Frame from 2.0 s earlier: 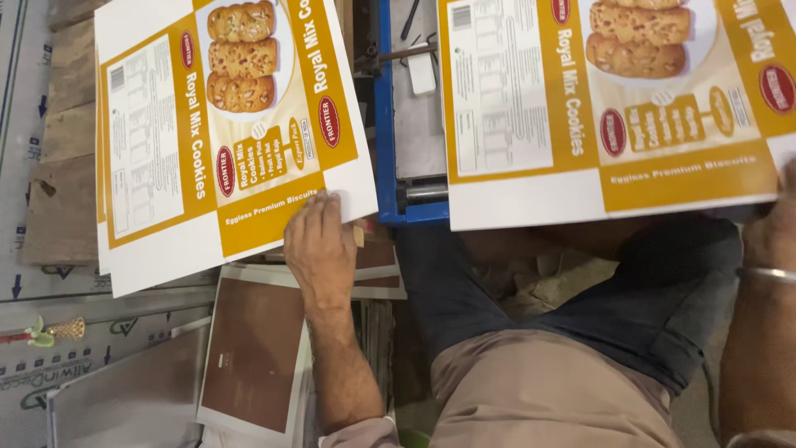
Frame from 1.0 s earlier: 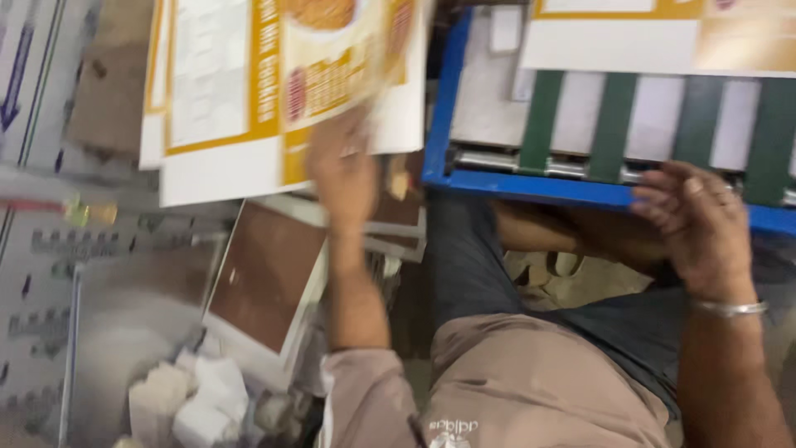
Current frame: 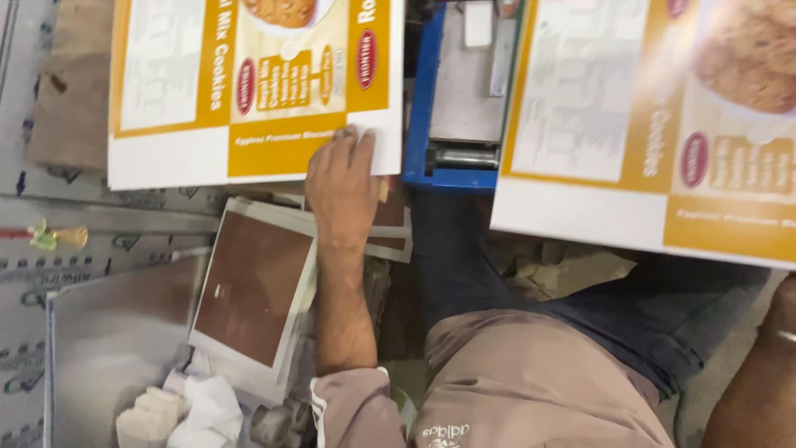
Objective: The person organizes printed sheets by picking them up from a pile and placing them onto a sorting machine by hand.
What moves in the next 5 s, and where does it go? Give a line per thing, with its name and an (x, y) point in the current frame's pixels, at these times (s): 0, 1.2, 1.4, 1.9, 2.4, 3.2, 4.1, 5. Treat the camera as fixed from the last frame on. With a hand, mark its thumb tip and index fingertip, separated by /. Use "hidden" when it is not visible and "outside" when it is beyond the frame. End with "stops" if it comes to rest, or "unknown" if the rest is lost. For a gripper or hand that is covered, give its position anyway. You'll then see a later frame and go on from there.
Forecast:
printed cookie box sheet: (678, 100) outside outside outside hidden hidden hidden hidden
printed cookie box sheet: (255, 56) (278, 28) (284, 38) (548, 65) (708, 57) (711, 38) outside hidden
printed cookie box sheet: hidden hidden hidden outside outside outside (492, 6) (705, 104)
left hand: (374, 167)/(370, 131) (339, 178)/(335, 144) (339, 164)/(327, 142) (490, 217)/(471, 164) (380, 157)/(378, 128) (383, 169)/(379, 139) (578, 233)/(573, 178) (381, 148)/(369, 108)
right hand: outside (708, 211)/(692, 199) (639, 214)/(618, 196) (725, 170)/(746, 131) outside outside (588, 185)/(571, 161) outside

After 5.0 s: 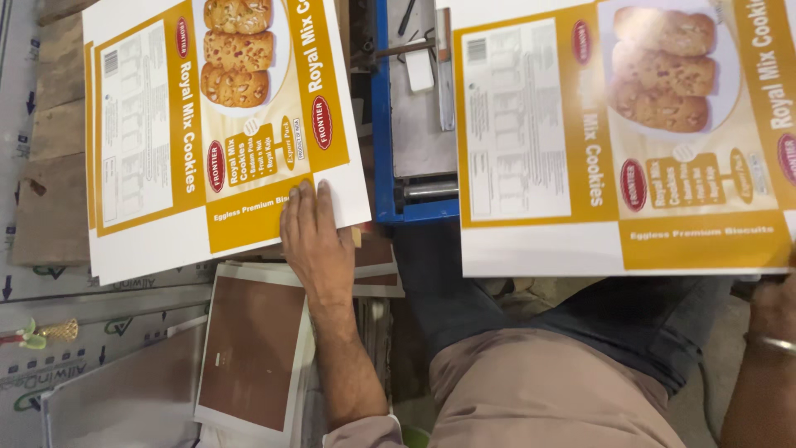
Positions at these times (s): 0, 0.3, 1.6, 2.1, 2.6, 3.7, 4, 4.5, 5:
printed cookie box sheet: (634, 118) (624, 99) outside hidden hidden hidden hidden hidden hidden
printed cookie box sheet: (218, 106) (218, 106) (390, 104) (614, 46) (637, 119) (634, 29) (634, 29) (634, 29) hidden
printed cookie box sheet: hidden hidden (236, 76) (236, 76) (236, 76) (215, 106) (340, 129) (557, 70) (626, 91)
left hand: (341, 213)/(321, 182) (333, 209)/(327, 191) (538, 263)/(528, 213) (360, 205)/(331, 170) (346, 199)/(336, 180) (281, 207)/(274, 165) (488, 231)/(478, 191) (389, 203)/(349, 165) (362, 180)/(342, 159)
right hand: (790, 233)/(773, 207) outside/(780, 187) (542, 225)/(532, 193) (780, 152)/outside (779, 248)/(775, 226) (647, 197)/(629, 185) (541, 234)/(520, 208) (756, 148)/(769, 121) outside/(786, 202)

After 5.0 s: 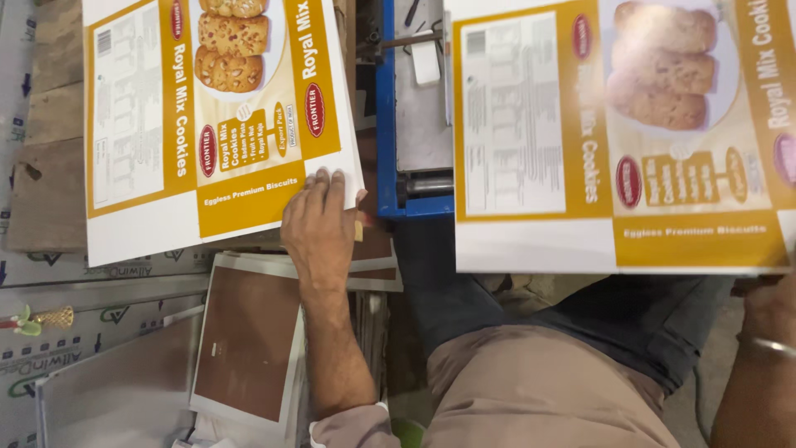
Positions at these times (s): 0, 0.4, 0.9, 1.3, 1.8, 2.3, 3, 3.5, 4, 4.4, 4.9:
printed cookie box sheet: (628, 115) (635, 99) (681, 11) (681, 11) (681, 11) (681, 11) hidden hidden hidden hidden hidden
printed cookie box sheet: (218, 87) (218, 87) (218, 87) (218, 87) (216, 92) (405, 81) (621, 104) (621, 53) outside stops
printed cookie box sheet: hidden hidden hidden hidden hidden (214, 85) (214, 85) (214, 85) (222, 93) (409, 83) (634, 74)
left hand: (359, 194)/(338, 173) (359, 194)/(339, 178) (359, 212)/(342, 180) (359, 219)/(337, 187) (295, 223)/(282, 185) (542, 282)/(536, 228) (338, 196)/(319, 173) (342, 208)/(329, 183) (282, 199)/(274, 162) (542, 270)/(525, 210) (347, 203)/(324, 168)
right hand: outside/(788, 224) outside/(784, 191) (738, 183)/(719, 177) outside outside/(791, 117) (564, 205)/(557, 180) outside/(777, 186) (766, 126)/(759, 112) (646, 199)/(628, 187) (567, 201)/(556, 175) (782, 175)/outside

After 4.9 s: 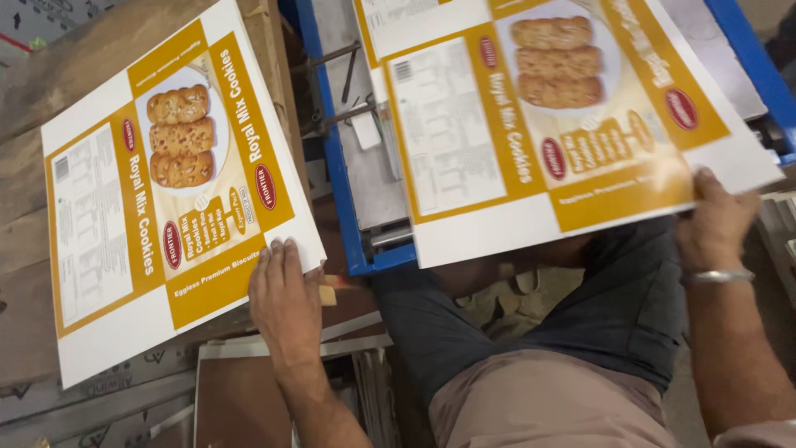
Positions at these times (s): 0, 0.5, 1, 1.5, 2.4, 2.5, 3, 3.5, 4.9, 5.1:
printed cookie box sheet: (553, 106) (556, 134) (547, 85) (523, 58) hidden hidden hidden hidden hidden hidden
printed cookie box sheet: (172, 193) (172, 193) (172, 193) (169, 197) (511, 95) (541, 91) (558, 147) (546, 92) (581, 50) hidden
printed cookie box sheet: hidden hidden hidden (177, 181) (177, 181) (177, 181) (177, 181) (177, 181) (382, 185) (491, 134)
left hand: (316, 269)/(288, 241) (308, 262)/(290, 245) (311, 266)/(296, 249) (231, 272)/(219, 255) (321, 263)/(289, 233) (316, 264)/(288, 236) (303, 259)/(286, 241) (305, 261)/(292, 245) (431, 301)/(393, 260) (335, 261)/(294, 235)
right hand: (700, 171)/(724, 147) (716, 217)/(731, 190) (684, 147)/(687, 134) (619, 207)/(605, 199) (689, 153)/(706, 125) (712, 146)/(716, 122) (738, 224)/(724, 202) (697, 148)/(702, 130) (576, 200)/(578, 172) (663, 167)/(663, 140)

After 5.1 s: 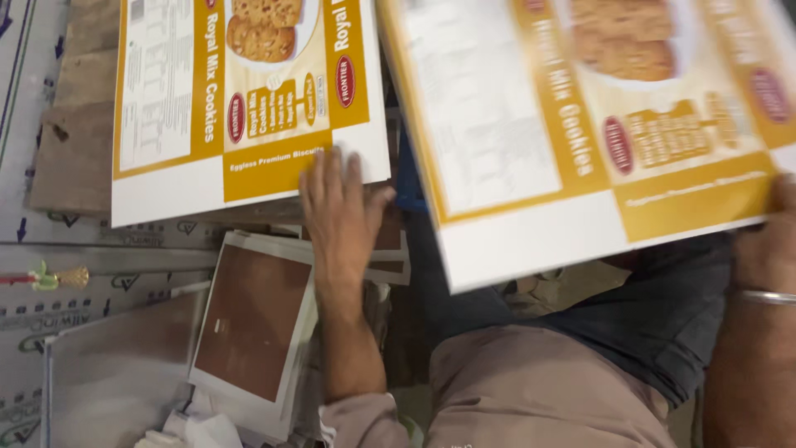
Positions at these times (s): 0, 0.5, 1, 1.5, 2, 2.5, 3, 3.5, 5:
printed cookie box sheet: (597, 87) (654, 122) (664, 50) (736, 10) (736, 10) hidden hidden hidden hidden
printed cookie box sheet: (245, 75) (245, 75) (245, 75) (252, 70) (426, 73) (659, 52) (644, 103) (653, 32) outside
printed cookie box sheet: hidden hidden hidden (249, 47) (249, 47) (249, 47) (249, 47) (249, 47) (654, 31)
left hand: (387, 191)/(354, 153) (366, 178)/(339, 156) (359, 184)/(345, 163) (312, 178)/(310, 148) (552, 256)/(539, 197) (374, 172)/(354, 136) (365, 160)/(357, 132) (365, 172)/(357, 139) (348, 165)/(329, 129)
right hand: (761, 175)/(771, 145) (794, 240)/(783, 217) outside/(792, 117) (675, 203)/(660, 191) (574, 205)/(570, 173) outside outside outside outside/(795, 117)

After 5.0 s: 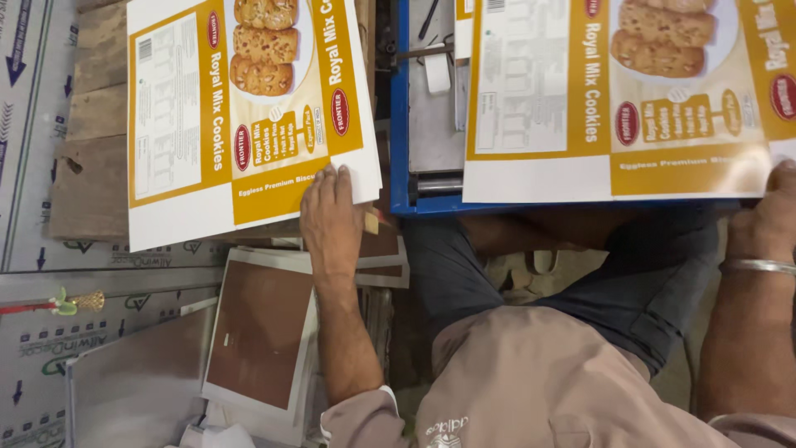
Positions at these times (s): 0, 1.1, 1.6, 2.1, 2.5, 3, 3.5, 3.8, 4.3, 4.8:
printed cookie box sheet: (634, 68) (621, 64) (626, 41) (626, 41) (626, 41) hidden hidden hidden hidden hidden
printed cookie box sheet: (249, 90) (249, 90) (250, 94) (461, 81) (637, 49) (612, 124) (624, 75) (624, 56) (631, 34) (631, 34)
printed cookie box sheet: hidden hidden (253, 69) (253, 69) (253, 69) (253, 69) (253, 69) (253, 69) (306, 91) (539, 67)
left hand: (361, 200)/(343, 169) (357, 195)/(348, 173) (321, 189)/(317, 156) (472, 222)/(441, 176) (363, 184)/(352, 164) (364, 193)/(351, 164) (368, 199)/(355, 170) (371, 201)/(356, 172) (421, 187)/(418, 156) (417, 206)/(382, 164)
right hand: (787, 160)/(762, 141) (746, 152)/(752, 132) (627, 187)/(616, 176) (626, 160)/(636, 126) (781, 130)/(759, 114) (753, 235)/(761, 222) (775, 159)/(768, 148) (737, 158)/(728, 158) (591, 193)/(572, 176) (720, 147)/(739, 111)

